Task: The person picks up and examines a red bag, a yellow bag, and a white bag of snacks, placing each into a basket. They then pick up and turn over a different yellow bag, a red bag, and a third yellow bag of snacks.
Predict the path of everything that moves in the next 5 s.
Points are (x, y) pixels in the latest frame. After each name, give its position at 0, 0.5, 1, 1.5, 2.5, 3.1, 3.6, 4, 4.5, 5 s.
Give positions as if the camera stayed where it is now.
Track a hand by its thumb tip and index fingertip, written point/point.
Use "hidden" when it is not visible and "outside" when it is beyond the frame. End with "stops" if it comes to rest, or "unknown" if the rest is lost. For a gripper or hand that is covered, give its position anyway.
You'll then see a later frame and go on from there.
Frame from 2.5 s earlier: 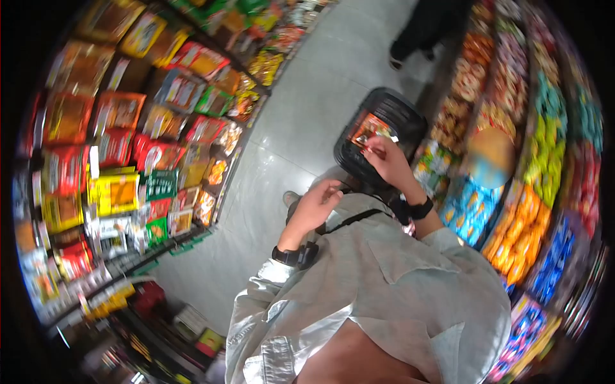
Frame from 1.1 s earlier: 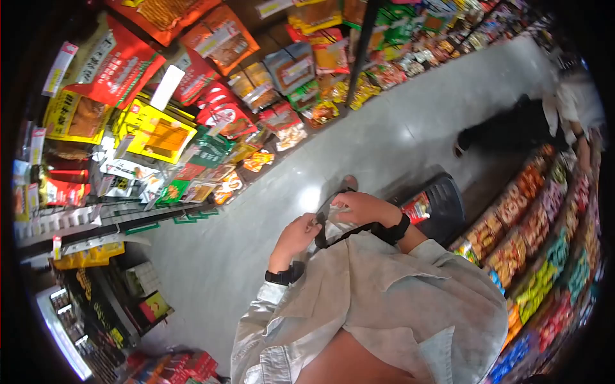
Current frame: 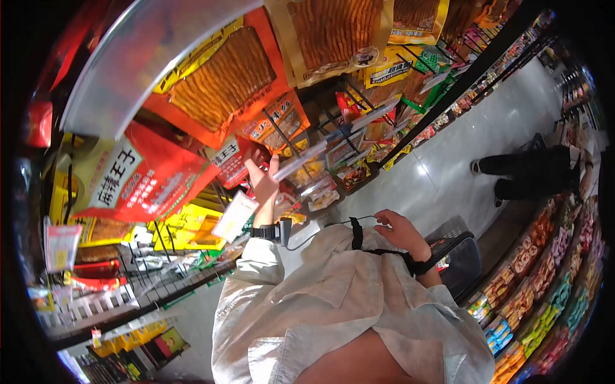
red crown-topped snack bag: (236, 160) (237, 161) (250, 180) (316, 254) (305, 345) (421, 339) (439, 266) stops
left hand: (274, 157)/(252, 148) (238, 173)/(225, 173) (240, 185)/(229, 189) (292, 257)/(277, 251) (316, 336)/(332, 326) (397, 337)/(395, 326) (465, 341)/(467, 326) (462, 348)/(463, 340) (432, 350)/(432, 341) (327, 344)/(323, 334)
right hand: (377, 227)/(378, 217) (381, 217)/(382, 206) (407, 237)/(403, 227) (409, 251)/(404, 243) (328, 377)/(319, 365) (416, 340)/(419, 329) (488, 328)/(495, 323) (464, 335)/(466, 329) (433, 342)/(431, 335) (340, 356)/(334, 346)

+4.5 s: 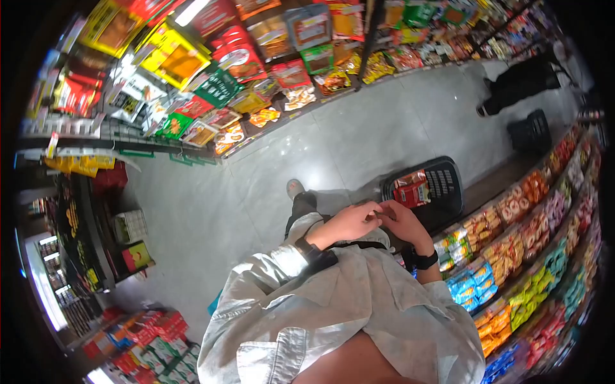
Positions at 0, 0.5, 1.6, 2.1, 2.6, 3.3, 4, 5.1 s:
yellow snack bag with clear window: (173, 57) (173, 57) (178, 60) (188, 80) (224, 120) (319, 177) (427, 216) (441, 185)
left hand: (378, 222)/(380, 212) (241, 172)/(243, 166) (180, 94)/(178, 93) (164, 105)/(167, 99) (172, 149)/(177, 141) (265, 218)/(271, 205) (363, 237)/(371, 222) (379, 147)/(377, 144)
right hand: (382, 218)/(381, 208) (247, 181)/(245, 169) (177, 56)/(181, 53) (169, 75)/(173, 66) (179, 144)/(190, 129) (284, 228)/(300, 217) (423, 254)/(432, 245) (384, 138)/(381, 133)

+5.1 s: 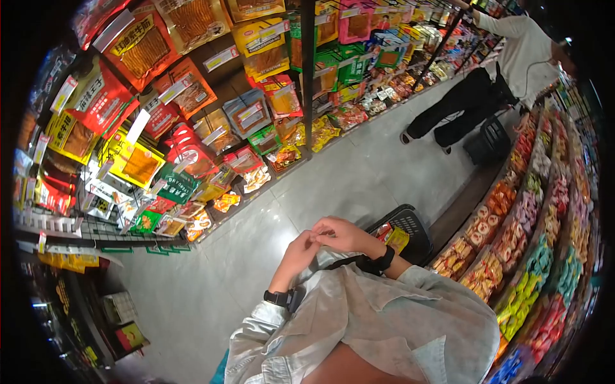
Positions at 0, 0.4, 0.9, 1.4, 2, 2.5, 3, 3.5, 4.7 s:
left hand: (318, 243)/(317, 238) (329, 247)/(328, 240) (333, 248)/(334, 240) (332, 248)/(331, 240) (329, 248)/(329, 241) (330, 249)/(330, 242) (332, 250)/(331, 243) (320, 265)/(317, 258) (184, 254)/(184, 249)
right hand: (319, 238)/(316, 232) (334, 240)/(330, 234) (342, 245)/(337, 240) (339, 246)/(334, 241) (335, 246)/(331, 241) (336, 247)/(332, 244) (338, 250)/(335, 247) (327, 265)/(325, 261) (211, 260)/(212, 255)

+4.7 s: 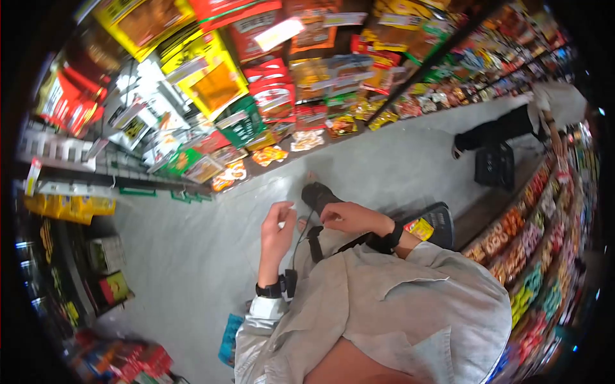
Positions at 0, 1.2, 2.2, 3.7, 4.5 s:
yellow snack bag with clear window: (209, 79) hidden (372, 198) (418, 231) (418, 231)

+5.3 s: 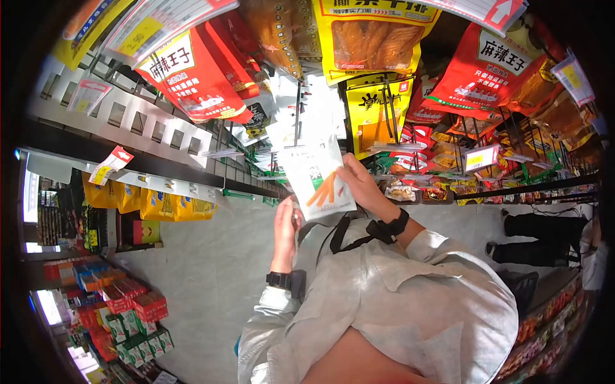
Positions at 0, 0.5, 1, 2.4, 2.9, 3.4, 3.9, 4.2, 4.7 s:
white snack bag: (317, 178) (324, 207) (335, 246) (439, 316) stops
yellow snack bag with clear window: (379, 117) (379, 117) (379, 117) (379, 117) (379, 117) (379, 117) (379, 117) (370, 116) (381, 136)
left hand: (288, 202)/(298, 198) (298, 244)/(307, 238) (308, 283)/(310, 284) (435, 340)/(435, 335) (360, 292)/(363, 290) (325, 263)/(330, 262) (338, 203)/(340, 199) (358, 162)/(350, 151) (366, 174)/(361, 162)
right hand: (338, 170)/(338, 171) (325, 231)/(324, 222) (324, 294)/(324, 286) (450, 331)/(448, 325) (397, 302)/(393, 294) (374, 267)/(370, 261) (399, 157)/(404, 145) (400, 136)/(408, 121) (414, 162)/(410, 161)

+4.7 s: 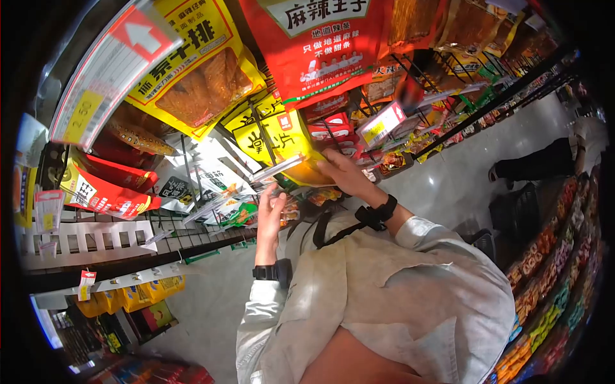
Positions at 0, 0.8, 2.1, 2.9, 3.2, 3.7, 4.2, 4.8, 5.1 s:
yellow snack bag with clear window: (285, 151) (330, 241) (475, 270) (463, 261) stops
left hand: (284, 195)/(278, 184) (307, 300)/(311, 291) (457, 321)/(457, 314) (418, 314)/(418, 308) (388, 302)/(389, 296) (352, 286)/(353, 282) (351, 311)/(350, 306) (345, 277)/(342, 271) (315, 256)/(311, 250)
right hand: (320, 163)/(318, 163) (347, 282)/(342, 275) (491, 312)/(497, 309) (431, 310)/(431, 302) (410, 312)/(411, 303) (405, 302)/(404, 293) (403, 295)/(399, 287) (383, 274)/(380, 266) (350, 243)/(346, 236)

